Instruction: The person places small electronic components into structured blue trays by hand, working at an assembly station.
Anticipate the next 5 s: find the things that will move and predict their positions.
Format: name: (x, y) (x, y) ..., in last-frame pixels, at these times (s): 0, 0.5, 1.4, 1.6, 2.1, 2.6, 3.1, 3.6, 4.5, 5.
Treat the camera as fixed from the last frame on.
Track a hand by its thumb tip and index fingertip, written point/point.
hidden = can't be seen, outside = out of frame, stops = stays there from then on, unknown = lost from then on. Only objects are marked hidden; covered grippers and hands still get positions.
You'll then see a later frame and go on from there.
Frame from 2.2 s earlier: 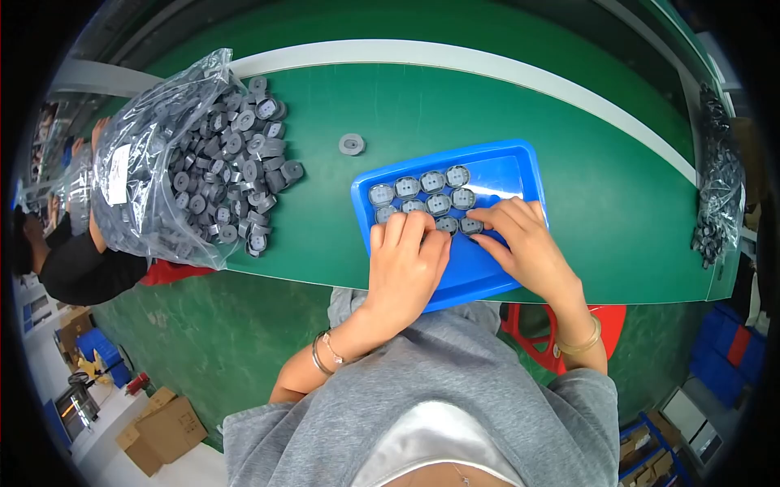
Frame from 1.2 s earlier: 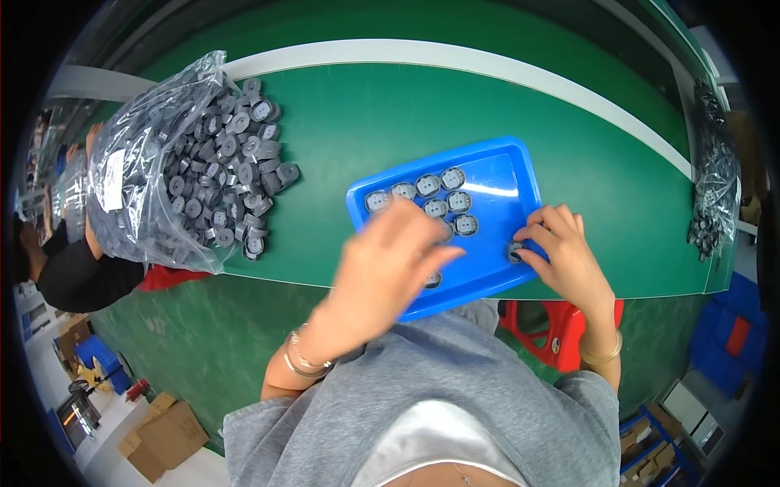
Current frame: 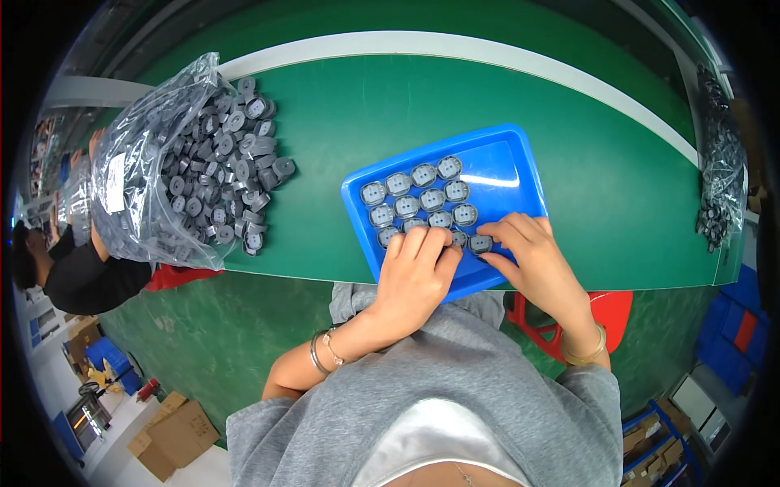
small gray round component: (284, 167) (284, 167) (284, 167) (284, 167) (284, 167) (308, 163) (380, 139) (522, 211) (500, 244) (483, 267)
left hand: (453, 263)/(455, 254) (435, 268)/(425, 240) (412, 294)/(403, 272) (428, 290)/(416, 264) (291, 209)/(271, 195) (259, 202)/(258, 184) (262, 201)/(257, 187) (263, 205)/(264, 184) (418, 251)/(424, 235) (459, 278)/(462, 268)
right hand: (487, 259)/(485, 235) (476, 253)/(484, 220) (444, 283)/(445, 262) (462, 267)/(465, 247) (459, 231)/(461, 213) (314, 173)/(311, 154) (406, 154)/(397, 122) (526, 215)/(515, 189) (510, 236)/(504, 219) (490, 261)/(490, 252)

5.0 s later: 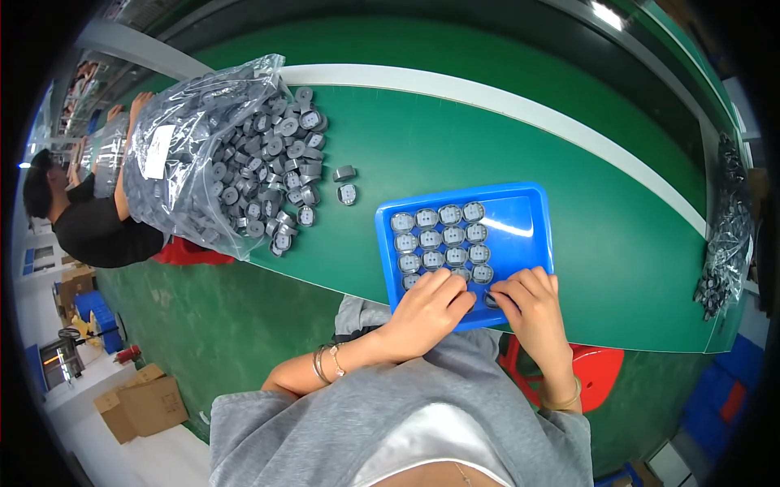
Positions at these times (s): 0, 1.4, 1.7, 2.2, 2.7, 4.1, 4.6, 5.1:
small gray round component: (491, 300) (452, 274) stops
small gray round component: hidden hidden hidden hidden hidden (390, 169) (371, 156) (351, 143)
left hand: (465, 310)/(469, 301) (473, 312)/(471, 301) (429, 296)/(425, 284) (347, 151)/(336, 142) (355, 138)/(347, 125) (391, 168)/(406, 150) (394, 143)/(401, 128) (335, 147)/(344, 114)
right hand: (496, 299)/(497, 290) (552, 236)/(557, 215) (530, 219)/(529, 190) (368, 156)/(361, 143) (389, 155)/(389, 146) (543, 200)/(541, 181) (546, 205)/(545, 188) (540, 202)/(543, 185)

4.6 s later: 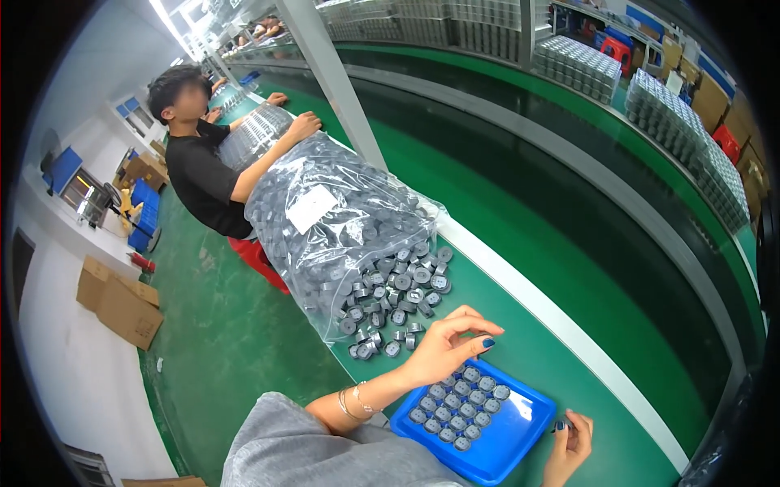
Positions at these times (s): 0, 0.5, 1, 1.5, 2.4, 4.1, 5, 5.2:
small gray round component: (466, 342) (459, 326) hidden hidden (518, 399) stops
small gray round component: (564, 424) (554, 423) (526, 414) (526, 409) hidden (532, 407) stops
small gray round component: hidden hidden (432, 351) (432, 351) (431, 345) (418, 355) (504, 417) (506, 414)
left hand: (486, 342)/(497, 332) (449, 326)/(468, 299) (503, 419)/(516, 409) (505, 415)/(512, 406) (419, 356)/(427, 349) (409, 362)/(422, 344) (486, 427)/(497, 422) (487, 424)/(497, 418)
right hand: (559, 425)/(565, 413) (556, 422)/(565, 410) (528, 423)/(535, 409) (524, 423)/(537, 410) (494, 394)/(493, 381) (520, 435)/(527, 425) (510, 437)/(521, 427) (510, 435)/(521, 425)

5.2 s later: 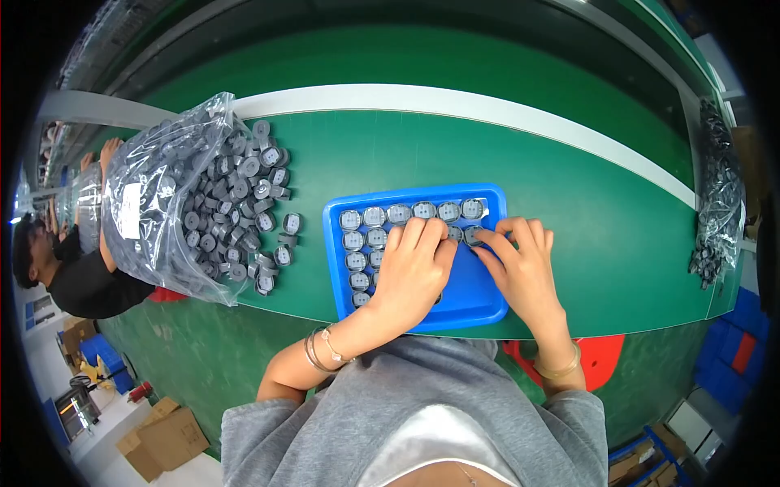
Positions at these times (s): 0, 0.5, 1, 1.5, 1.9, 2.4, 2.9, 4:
small gray round component: hidden hidden (305, 217) (423, 285) (462, 263) (448, 257) (449, 249) hidden
small gray round component: hidden hidden (330, 241) (479, 266) (478, 262) (478, 259) (471, 247) hidden
left hand: (444, 258)/(448, 245) (348, 232)/(340, 209) (314, 237)/(300, 220) (434, 288)/(431, 268) (455, 269)/(458, 252) (441, 279)/(444, 264) (440, 264)/(440, 252) (284, 243)/(284, 233)
right hand: (480, 253)/(480, 235) (490, 243)/(491, 228) (345, 238)/(330, 212) (486, 272)/(477, 252) (484, 262)/(486, 249) (479, 274)/(480, 253) (473, 263)/(476, 242) (336, 240)/(325, 217)

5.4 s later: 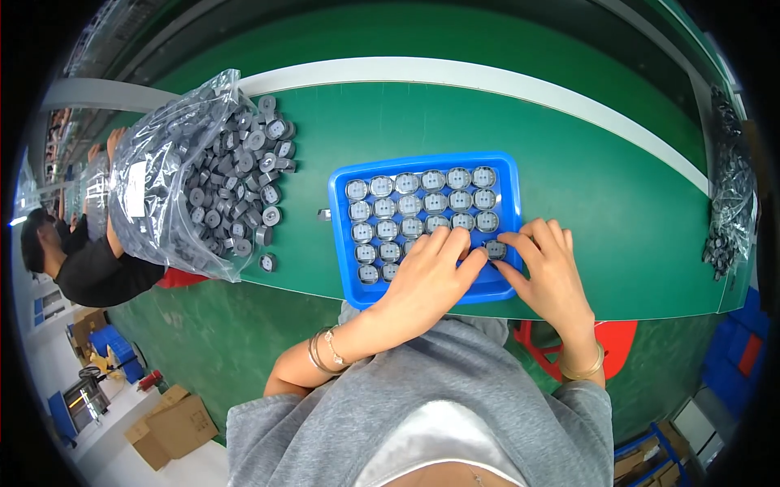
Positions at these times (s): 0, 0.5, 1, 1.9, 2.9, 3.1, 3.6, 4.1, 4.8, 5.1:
small gray round component: hidden hidden hidden hidden (255, 204) (280, 217) (262, 194) hidden hidden hidden
small gray round component: hidden hidden hidden hidden (478, 275) (479, 273) (484, 270) (488, 285) (475, 303) (481, 289)
left hand: (471, 272)/(477, 251) (457, 276)/(459, 265) (468, 266)/(464, 256) (328, 237)/(324, 225) (315, 216)/(302, 198) (329, 210)/(315, 192) (315, 196)/(309, 184) (427, 274)/(427, 264) (467, 285)/(469, 278) (465, 271)/(465, 259)
right hand: (502, 266)/(505, 241) (500, 267)/(503, 241) (501, 264)/(504, 240) (464, 259)/(456, 221) (515, 265)/(515, 238) (515, 263)/(514, 236) (514, 264)/(511, 235) (521, 278)/(517, 252) (508, 275)/(506, 251) (515, 269)/(512, 244)

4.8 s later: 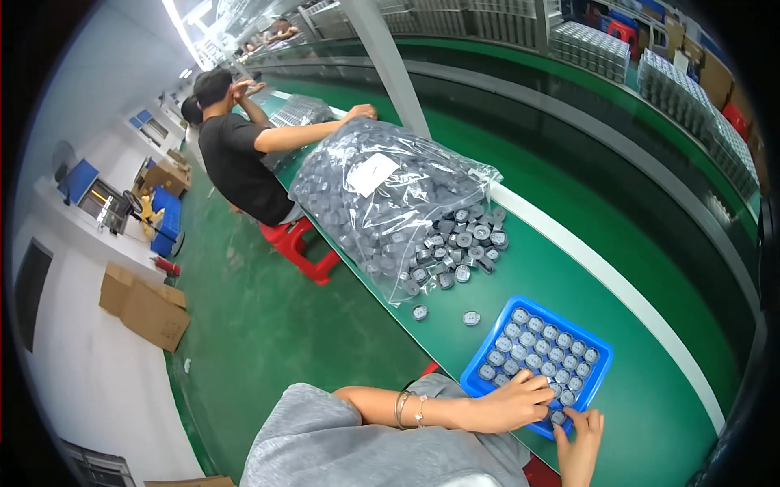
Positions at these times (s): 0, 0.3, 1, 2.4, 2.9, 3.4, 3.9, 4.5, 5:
blue plastic tray: (539, 365) (539, 365) (539, 365) (535, 362) (552, 342) (571, 314) (587, 289) (601, 257) (604, 232)
small gray round component: (558, 418) (559, 415) (553, 418) (577, 397) (577, 397) (577, 397) (577, 397) (577, 397) hidden
left hand: (531, 419)/(535, 415) (536, 408)/(541, 401) (550, 404)/(547, 399) (498, 412)/(511, 408) (510, 386)/(519, 377) (525, 350)/(540, 344) (547, 318)/(559, 315) (568, 281)/(578, 284) (577, 254)/(586, 254)
right hand: (560, 427)/(570, 410) (563, 427)/(575, 408) (565, 418)/(576, 405) (586, 427)/(588, 425) (582, 431)/(587, 423) (580, 428)/(585, 421) (581, 425)/(587, 418) stops

